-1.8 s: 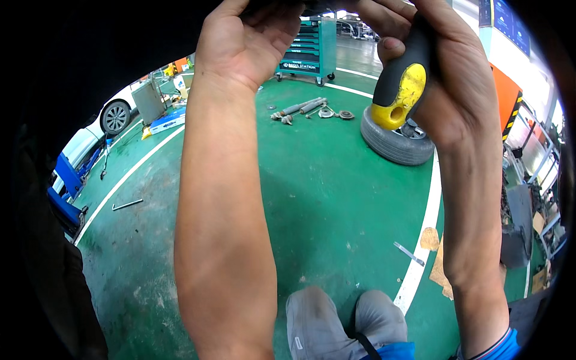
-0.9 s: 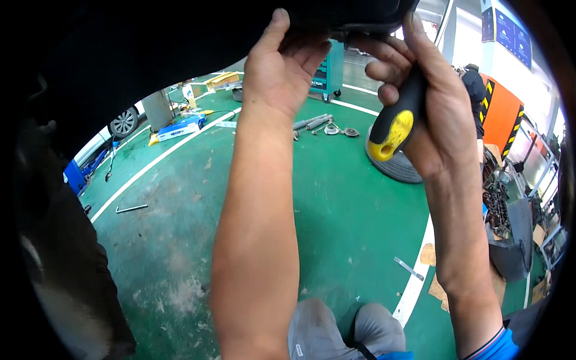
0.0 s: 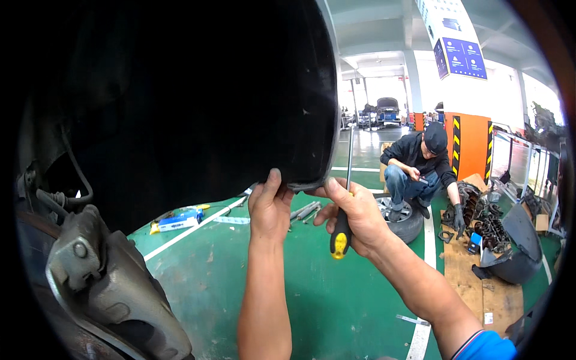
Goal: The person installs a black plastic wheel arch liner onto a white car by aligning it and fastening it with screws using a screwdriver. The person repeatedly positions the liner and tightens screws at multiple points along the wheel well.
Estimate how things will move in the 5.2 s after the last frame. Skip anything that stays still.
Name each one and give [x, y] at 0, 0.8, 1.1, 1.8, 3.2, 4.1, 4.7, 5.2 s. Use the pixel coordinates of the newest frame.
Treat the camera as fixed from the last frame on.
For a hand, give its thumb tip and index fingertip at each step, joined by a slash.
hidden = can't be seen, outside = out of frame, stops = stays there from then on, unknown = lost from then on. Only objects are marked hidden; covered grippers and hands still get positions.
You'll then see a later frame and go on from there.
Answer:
screwdriver with black and yellow handle: [347, 196] [356, 77] [357, 78] [356, 79] [378, 68] [401, 94] [390, 101] [374, 117]
black plastic wheel arch liner: [207, 108] [211, 102] [208, 108] [212, 112] [205, 100] [213, 90] [218, 97] [214, 96]
right hand: [332, 177]/[316, 186] [324, 80]/[334, 88] [327, 80]/[338, 87] [329, 76]/[338, 83] [348, 50]/[351, 52] [369, 86]/[363, 59] [361, 99]/[357, 64] [349, 114]/[346, 70]

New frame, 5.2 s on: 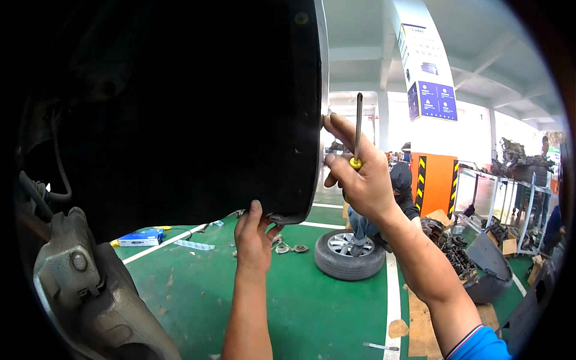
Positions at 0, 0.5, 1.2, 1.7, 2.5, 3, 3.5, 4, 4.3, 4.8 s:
screwdriver with black and yellow handle: [356, 163] [351, 164] [362, 162] [375, 179] outside outside outside outside outside outside
black plastic wheel arch liner: [207, 121] [208, 127] [205, 126] [216, 114] hidden hidden hidden hidden hidden hidden
left hand: [255, 200]/[267, 201] [254, 199]/[266, 200] [253, 200]/[266, 199] [252, 202]/[264, 200] [232, 316]/[245, 311] outside outside outside outside outside
right hand: [334, 159]/[336, 119] [332, 159]/[332, 117] [340, 159]/[340, 118] [354, 178]/[351, 146] outside outside outside outside outside outside

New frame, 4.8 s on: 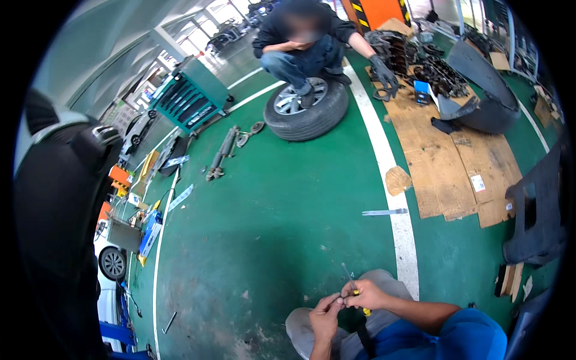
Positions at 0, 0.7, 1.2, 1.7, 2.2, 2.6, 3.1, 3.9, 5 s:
screwdriver with black and yellow handle: [356, 292] [342, 307] [340, 308] [341, 312] [340, 310] [331, 290] [283, 343] [294, 341] outside
screw with wide washer head: [342, 298] [336, 295] [340, 295] [341, 296] [344, 300] [302, 312] [235, 321] [251, 326] [215, 339]
left hand: [340, 301]/[338, 294] [322, 315]/[320, 309] [324, 316]/[323, 310] [325, 321]/[325, 314] [326, 326]/[324, 321] [260, 333]/[257, 329] [214, 346]/[215, 340] [222, 355]/[228, 347] unknown
right hand: [344, 302]/[344, 299] [330, 315]/[328, 311] [326, 319]/[328, 315] [327, 321]/[328, 317] [329, 322]/[330, 319] [334, 312]/[336, 308] [311, 355]/[289, 337] [310, 349]/[297, 335] outside

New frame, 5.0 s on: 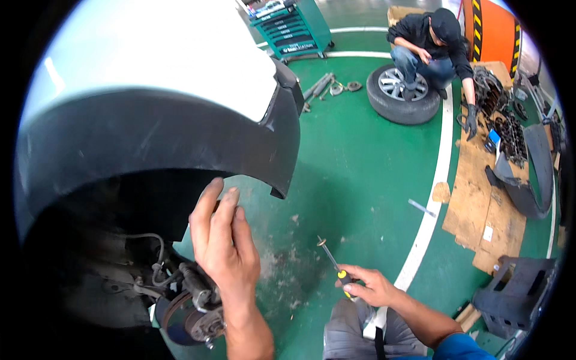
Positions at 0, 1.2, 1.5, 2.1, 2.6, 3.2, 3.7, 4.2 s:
screwdriver with black and yellow handle: [342, 274] [261, 248] [251, 242] [245, 237] [242, 235] [240, 235] stops
black plastic wheel arch liner: [148, 205] [223, 209] [224, 207] [220, 208] [219, 206] stops
screw with wide washer head: [321, 242] [242, 182] [235, 175] [236, 169] [232, 169] [232, 168] stops
left hand: [233, 212]/[231, 191] [217, 173]/[238, 164] [220, 173]/[241, 163] [227, 170]/[244, 160] [226, 167]/[240, 153] [224, 168]/[240, 156] [225, 166]/[241, 154] [223, 166]/[236, 153]
right hand: [345, 287]/[338, 267] [261, 266]/[267, 238] [251, 262]/[258, 233] [244, 255]/[252, 226] [241, 254]/[248, 225] [239, 252]/[244, 224] [237, 256]/[245, 228] [234, 255]/[243, 225]

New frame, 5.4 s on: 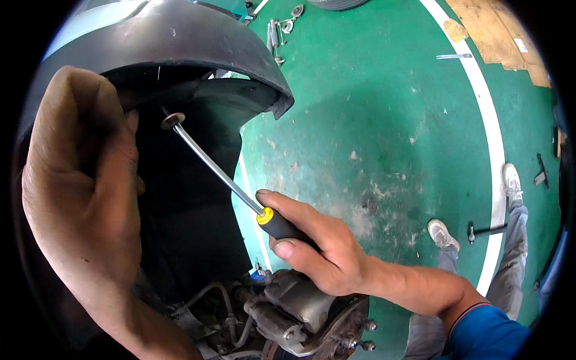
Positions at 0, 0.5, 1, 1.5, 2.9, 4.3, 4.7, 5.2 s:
screwdriver with black and yellow handle: [265, 216] [280, 221] [279, 213] [280, 211] [263, 209] [246, 225] [249, 223] [254, 221]
black plastic wheel arch liner: [184, 193] [186, 196] [191, 196] [197, 196] [188, 187] [193, 179] [183, 190] [185, 187]
screw with wide washer head: [172, 120] [199, 134] [192, 121] [192, 121] [170, 121] [158, 134] [158, 123] [163, 122]
left hand: [127, 121]/[118, 81] [138, 153]/[141, 152] [134, 152]/[141, 139] [131, 151]/[140, 136] [113, 132]/[110, 100] [118, 125]/[137, 92] [110, 124]/[115, 83] [110, 124]/[115, 82]
right hand: [280, 247]/[267, 190] [290, 249]/[278, 199] [291, 244]/[279, 190] [294, 243]/[281, 188] [280, 240]/[263, 186] [255, 251]/[255, 193] [260, 252]/[261, 191] [262, 251]/[263, 189]

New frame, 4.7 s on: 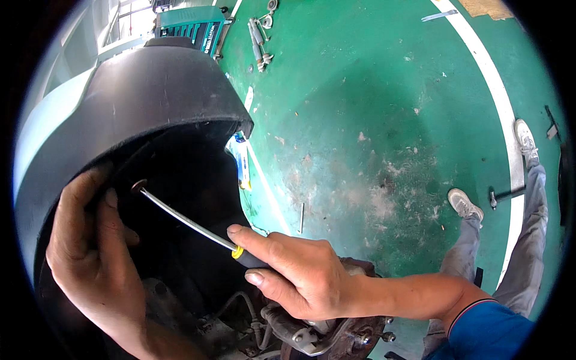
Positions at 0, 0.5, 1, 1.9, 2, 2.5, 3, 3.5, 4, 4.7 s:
left hand: [102, 199]/[93, 164] [101, 198]/[92, 163] [105, 194]/[95, 162] [106, 194]/[98, 164] [107, 194]/[101, 163] [113, 203]/[117, 161] [110, 199]/[113, 164] [106, 194]/[118, 157] [112, 196]/[119, 162] [112, 198]/[117, 158]
right hand: [254, 274]/[241, 222] [256, 272]/[243, 220] [258, 272]/[243, 221] [255, 271]/[241, 220] [255, 272]/[242, 219] [250, 276]/[237, 233] [253, 279]/[244, 238] [249, 272]/[230, 237] [258, 276]/[244, 237] [258, 270]/[249, 224]

